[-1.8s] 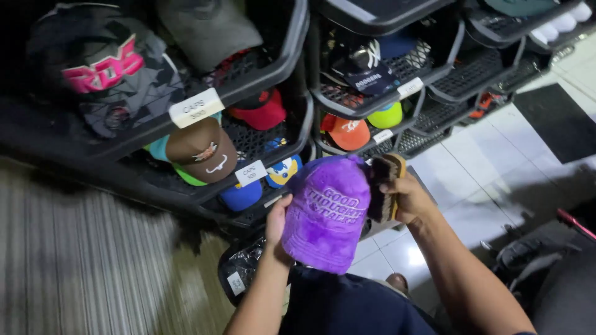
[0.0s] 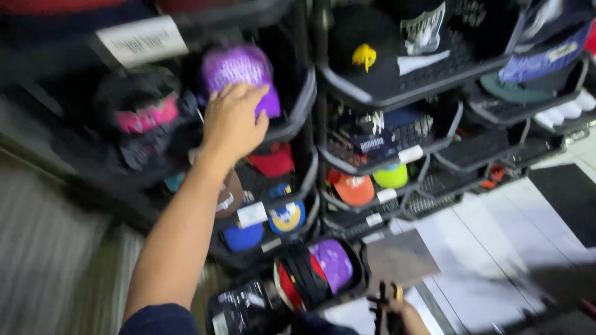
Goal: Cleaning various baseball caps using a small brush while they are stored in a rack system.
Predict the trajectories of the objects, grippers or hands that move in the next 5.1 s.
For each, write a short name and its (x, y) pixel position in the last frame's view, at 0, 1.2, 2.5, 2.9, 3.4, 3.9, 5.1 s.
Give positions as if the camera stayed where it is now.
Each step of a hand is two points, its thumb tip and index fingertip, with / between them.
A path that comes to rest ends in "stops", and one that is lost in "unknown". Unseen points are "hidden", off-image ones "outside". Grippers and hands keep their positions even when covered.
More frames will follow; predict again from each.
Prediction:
purple cap with white lettering: (238, 78) (284, 125) stops
wooden bristle brush: hidden outside (458, 278) (419, 286) (435, 289) (370, 258) (416, 322)
black cap with red brim: (271, 156) (271, 159) (380, 247) (438, 254) (388, 246) (364, 232) (359, 253)
left hand: (264, 118)/(270, 98) (269, 161)/(272, 171) (343, 263)/(356, 245) (387, 271)/(415, 268) (369, 257)/(385, 242) (343, 268)/(367, 239) (341, 255)/(375, 272)

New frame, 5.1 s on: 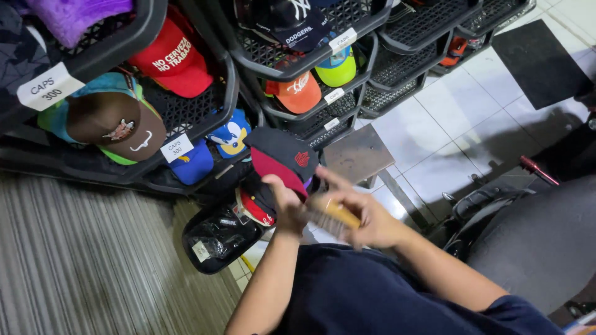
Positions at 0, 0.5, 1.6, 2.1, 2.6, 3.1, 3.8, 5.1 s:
wooden bristle brush: (332, 215) (340, 212) (364, 126) (306, 170) (289, 201) (375, 90) (357, 111) (359, 160)
black cap with red brim: (282, 162) (317, 167) (303, 170) (303, 170) (314, 161) (322, 153) (328, 161) (318, 177)
left hand: (256, 169)/(299, 177) (307, 173)/(301, 147) (310, 167)/(308, 154) (290, 175)/(294, 161) (305, 154)/(317, 137) (286, 153)/(307, 130) (286, 149)/(300, 128) (306, 172)/(327, 157)
right hand: (337, 238)/(324, 196) (354, 231)/(341, 180) (362, 153)/(366, 126) (324, 170)/(317, 156) (301, 196)/(289, 185) (377, 104)/(377, 78) (362, 126)/(355, 102) (363, 167)/(356, 149)

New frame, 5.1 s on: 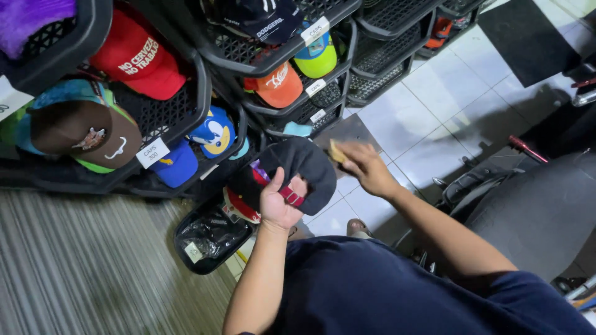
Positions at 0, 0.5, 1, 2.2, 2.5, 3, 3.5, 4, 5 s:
wooden bristle brush: (337, 154) (299, 168) (358, 135) (352, 145) (360, 135) (346, 138) (295, 162) (289, 162) (279, 196)
black cap with red brim: (296, 175) (299, 174) (293, 167) (292, 165) (298, 176) (282, 180) (283, 183) (276, 183) (263, 169)
left hand: (283, 171)/(304, 154) (284, 167)/(299, 154) (284, 168)/(290, 151) (256, 164)/(279, 145) (308, 179)/(305, 159) (313, 200)/(308, 169) (316, 201)/(319, 191) (308, 214)/(308, 195) (299, 187)/(296, 188)
right hand: (341, 161)/(334, 143) (303, 183)/(290, 165) (359, 141)/(358, 122) (359, 138)/(355, 116) (361, 143)/(359, 120) (346, 151)/(345, 135) (303, 180)/(299, 169) (307, 171)/(293, 151) (293, 211)/(283, 188)

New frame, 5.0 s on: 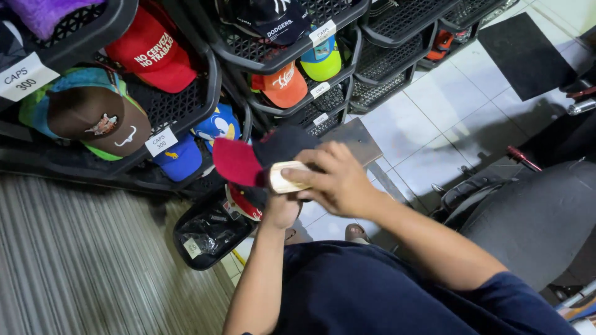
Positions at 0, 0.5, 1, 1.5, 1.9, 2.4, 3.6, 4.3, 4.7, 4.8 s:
wooden bristle brush: (287, 177) (345, 152) (345, 176) (335, 181) (310, 184) (281, 163) (286, 181) (360, 152) (333, 167) (340, 163)
black cap with red brim: (270, 158) (274, 172) (283, 142) (287, 129) (256, 142) (266, 127) (293, 142) (274, 142) (282, 139) (288, 138)
left hand: (305, 177)/(301, 179) (299, 196)/(297, 202) (286, 161)/(287, 159) (248, 175)/(254, 163) (244, 177)/(250, 165) (241, 174)/(246, 166) (244, 178)/(252, 171) (250, 163)/(260, 156) (247, 159)/(257, 153) (246, 160)/(256, 155)
right hand: (300, 192)/(291, 170) (344, 148)/(340, 128) (340, 178)/(331, 164) (333, 182)/(328, 172) (303, 186)/(297, 170) (281, 171)/(279, 154) (293, 176)/(285, 159) (359, 151)/(347, 158) (321, 172)/(324, 164) (327, 171)/(330, 161)

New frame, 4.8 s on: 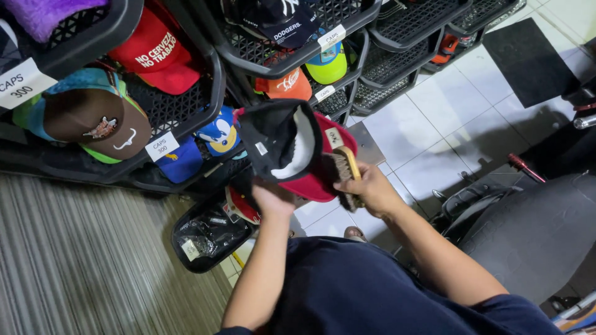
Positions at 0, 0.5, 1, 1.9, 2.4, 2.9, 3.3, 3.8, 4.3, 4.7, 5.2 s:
wooden bristle brush: (346, 178) (360, 170) (341, 177) (355, 151) (341, 138) (313, 153) (316, 163) (326, 205) (348, 209) (363, 214) (364, 211)
black cap with red brim: (293, 149) (308, 162) (314, 142) (294, 176) (285, 173) (268, 181) (242, 183) (151, 74) outside outside outside
left hand: (249, 169)/(259, 163) (251, 150)/(240, 133) (316, 155)/(320, 149) (262, 155)/(270, 123) (236, 175)/(246, 166) (235, 209)/(230, 191) (205, 215)/(202, 199) (115, 149)/(87, 129) (61, 24)/(36, 4) (80, 34)/outside (90, 36)/outside
right hand: (334, 185)/(336, 175) (360, 189)/(350, 163) (345, 190)/(343, 164) (348, 173)/(334, 143) (325, 158)/(325, 125) (300, 165)/(297, 143) (303, 173)/(297, 149) (314, 205)/(314, 194) (338, 211)/(336, 200) (353, 215)/(349, 209) (354, 211)/(351, 208)

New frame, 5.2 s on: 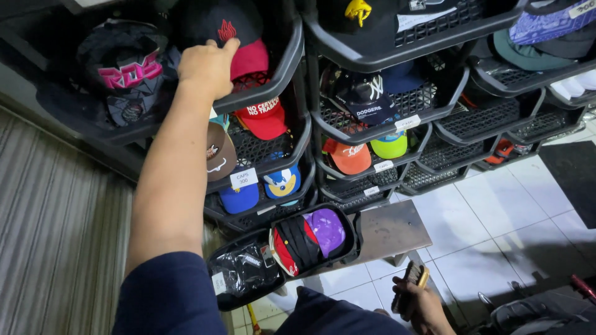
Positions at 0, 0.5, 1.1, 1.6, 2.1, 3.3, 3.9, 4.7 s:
wooden bristle brush: (410, 288) (407, 286) (404, 291) (405, 306) (360, 226) (398, 164) (371, 184) (387, 211)
black cap with red brim: (226, 35) (227, 38) (224, 53) stops
red cap with white slogan: (262, 114) (262, 114) (265, 118) (258, 120) (289, 166) (402, 211) (386, 201) (371, 190)
left hand: (232, 86)/(234, 43) (243, 74)/(232, 64) (269, 133)/(277, 134) (251, 130)/(256, 123) (263, 187)/(271, 173) (403, 225)/(389, 212) (348, 209)/(369, 191) (312, 195)/(343, 185)
right hand: (399, 284)/(395, 281) (398, 279)/(393, 278) (395, 282)/(393, 283) (408, 295)/(397, 294) (363, 242)/(367, 221) (398, 186)/(397, 172) (374, 212)/(374, 198) (390, 229)/(391, 218)

